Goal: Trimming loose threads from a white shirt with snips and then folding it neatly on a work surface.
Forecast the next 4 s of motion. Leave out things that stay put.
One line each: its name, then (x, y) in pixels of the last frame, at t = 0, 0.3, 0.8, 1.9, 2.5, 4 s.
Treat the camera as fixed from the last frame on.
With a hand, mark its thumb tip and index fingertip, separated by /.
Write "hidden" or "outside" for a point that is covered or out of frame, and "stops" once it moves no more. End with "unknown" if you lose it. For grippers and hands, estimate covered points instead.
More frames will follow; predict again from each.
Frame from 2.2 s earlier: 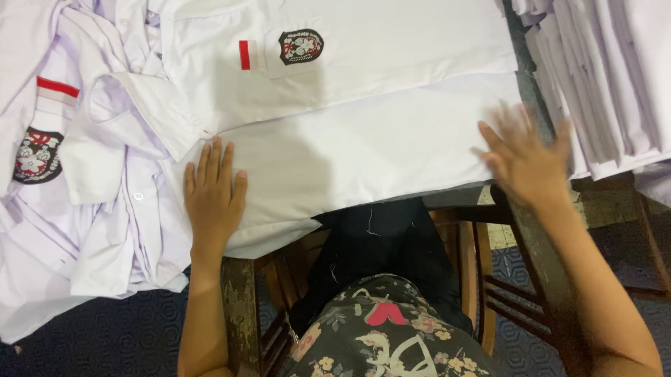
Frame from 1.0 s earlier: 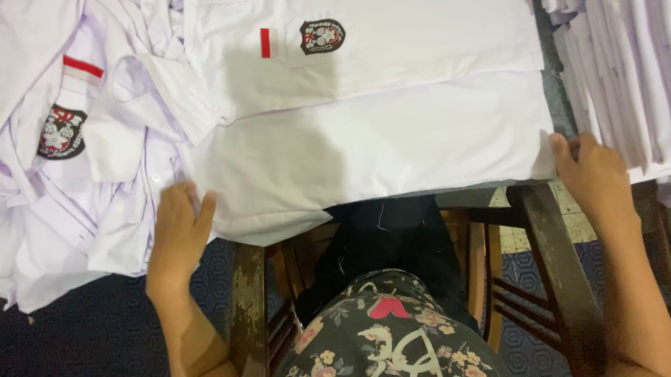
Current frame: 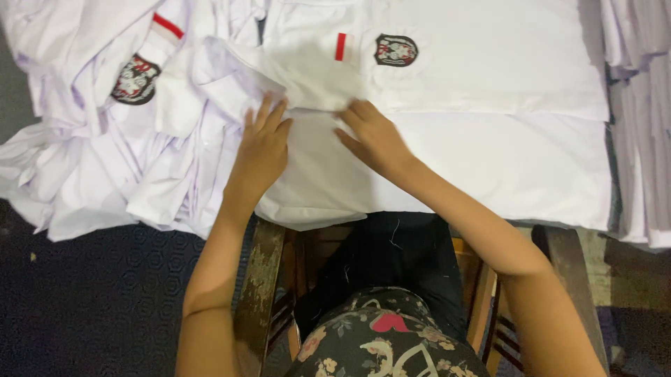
white collared shirt with pocket badge: (419, 115) (418, 114) (414, 112) stops
left hand: (281, 140)/(288, 125) (263, 119)/(269, 104) (281, 93)/(270, 73) (288, 84)/(280, 84) (284, 82)/(285, 84) (278, 86)/(262, 73)
right hand: (342, 132)/(339, 116) (291, 106)/(293, 86) (311, 73)/(302, 70) (295, 85)/(300, 83) (294, 84)/(305, 70) (303, 95)/(307, 86)

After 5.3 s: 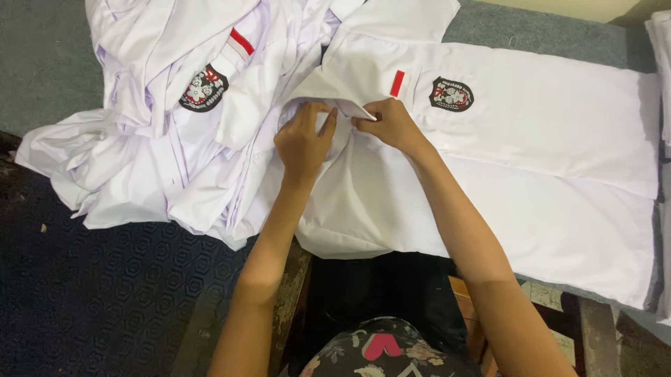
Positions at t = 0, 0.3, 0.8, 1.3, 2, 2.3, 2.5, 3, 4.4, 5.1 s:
left hand: (333, 109)/(326, 113) (335, 110)/(328, 114) (337, 109)/(326, 113) (337, 110)/(324, 113) (322, 84)/(311, 86) (321, 96)/(317, 91) (332, 118)/(353, 104) (319, 127)/(315, 122) (316, 132)/(324, 129) (354, 114)/(350, 109)
right hand: (357, 125)/(358, 123) (355, 123)/(356, 122) (351, 118)/(357, 123) (350, 120)/(354, 116) (354, 114)/(349, 115) (346, 121)/(351, 120) (346, 125)/(356, 124) (346, 120)/(344, 115) (343, 133)/(330, 118) (429, 156)/(422, 129)

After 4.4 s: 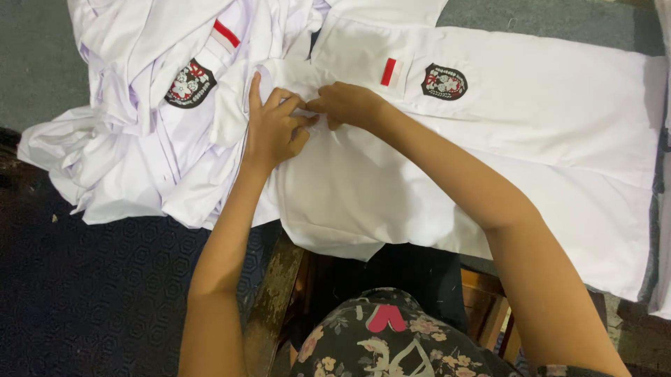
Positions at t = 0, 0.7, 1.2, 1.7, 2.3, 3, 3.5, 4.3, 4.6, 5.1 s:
white collared shirt with pocket badge: (455, 149) (455, 151) (448, 153) (446, 145) (447, 143) (456, 138) (455, 139) (454, 138) (450, 125) (453, 120)
left hand: (303, 127)/(311, 124) (341, 109)/(337, 104) (362, 21)/(336, 3) outside (379, 54)/(390, 33) (339, 122)/(347, 108) (329, 118)/(337, 114) (376, 120)/(372, 120) (368, 128)/(369, 124) (374, 111)/(369, 114)
right hand: (334, 126)/(320, 111) (416, 151)/(409, 123) (612, 61)/(612, 43) (596, 36)/(607, 42) (423, 45)/(415, 28) (536, 165)/(536, 122) (614, 172)/(606, 150) (386, 139)/(389, 137) (385, 131)/(389, 128) (376, 125)/(380, 123)

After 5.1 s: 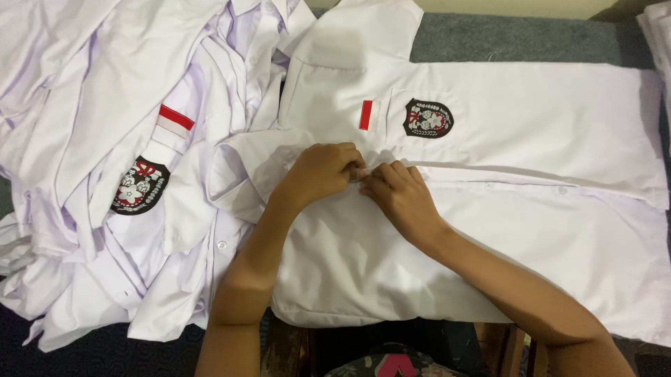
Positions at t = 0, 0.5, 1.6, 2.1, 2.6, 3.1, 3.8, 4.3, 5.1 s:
left hand: (359, 173)/(354, 176) (364, 172)/(355, 175) (363, 186)/(360, 177) (367, 190)/(367, 172) (361, 190)/(358, 174) (361, 192)/(359, 179) (362, 193)/(358, 178) (364, 191)/(358, 183) (344, 147)/(353, 120)
right hand: (364, 189)/(367, 185) (366, 188)/(373, 186) (368, 183)/(373, 185) (369, 181)/(375, 165) (369, 184)/(374, 182) (372, 181)/(374, 184) (373, 179)/(368, 182) (377, 182)/(364, 184) (392, 206)/(391, 201)

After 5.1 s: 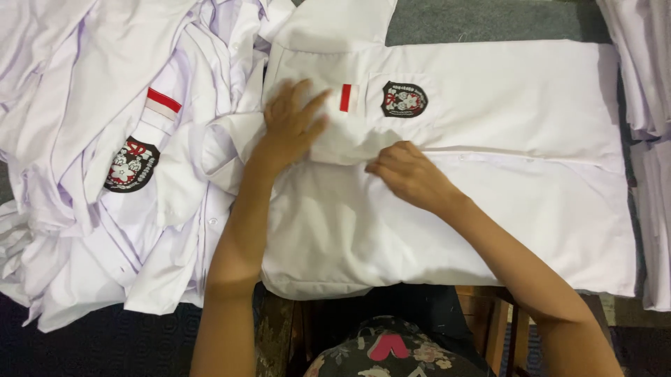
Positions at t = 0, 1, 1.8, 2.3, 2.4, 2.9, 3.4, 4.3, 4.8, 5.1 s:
left hand: (327, 123)/(334, 98) (403, 160)/(397, 155) (404, 146)/(397, 150) (402, 133)/(398, 143) (402, 132)/(398, 143) (400, 134)/(396, 143) (402, 141)/(399, 148) (403, 158)/(403, 147) (398, 155)/(397, 135) (396, 157)/(392, 154)
right hand: (371, 172)/(370, 168) (475, 164)/(474, 160) (424, 147)/(427, 148) (402, 162)/(405, 149) (402, 162)/(405, 150) (404, 159)/(411, 154) (407, 158)/(414, 154) (408, 151)/(417, 145) (407, 152)/(412, 147) (409, 151)/(413, 149)

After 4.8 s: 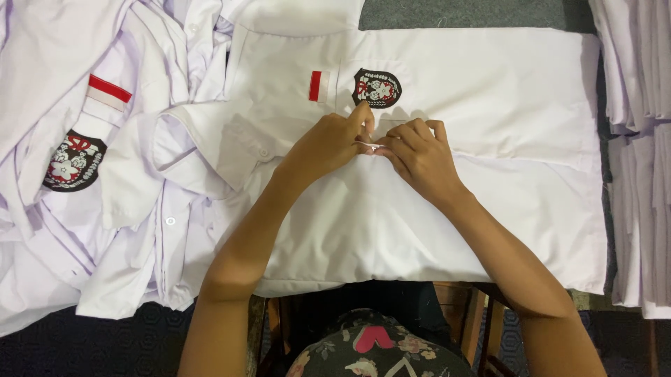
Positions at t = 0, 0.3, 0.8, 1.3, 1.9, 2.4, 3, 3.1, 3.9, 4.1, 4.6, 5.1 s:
left hand: (370, 150)/(368, 129) (367, 153)/(363, 149) (369, 154)/(365, 148) (367, 153)/(368, 150) (366, 154)/(351, 162) (384, 154)/(377, 150) (436, 146)/(435, 146) (439, 142)/(435, 143) (444, 143)/(439, 143) (444, 145)/(439, 147) (447, 153)/(443, 152) (448, 161)/(442, 150)
right hand: (379, 148)/(384, 143) (380, 147)/(385, 145) (378, 144)/(381, 147) (380, 145)/(382, 147) (522, 162)/(516, 143) (586, 147)/(583, 133) (452, 166)/(455, 165) (453, 162)/(452, 156) (443, 163)/(450, 155) (445, 162)/(452, 157) (446, 159)/(451, 158) (444, 162)/(453, 142)

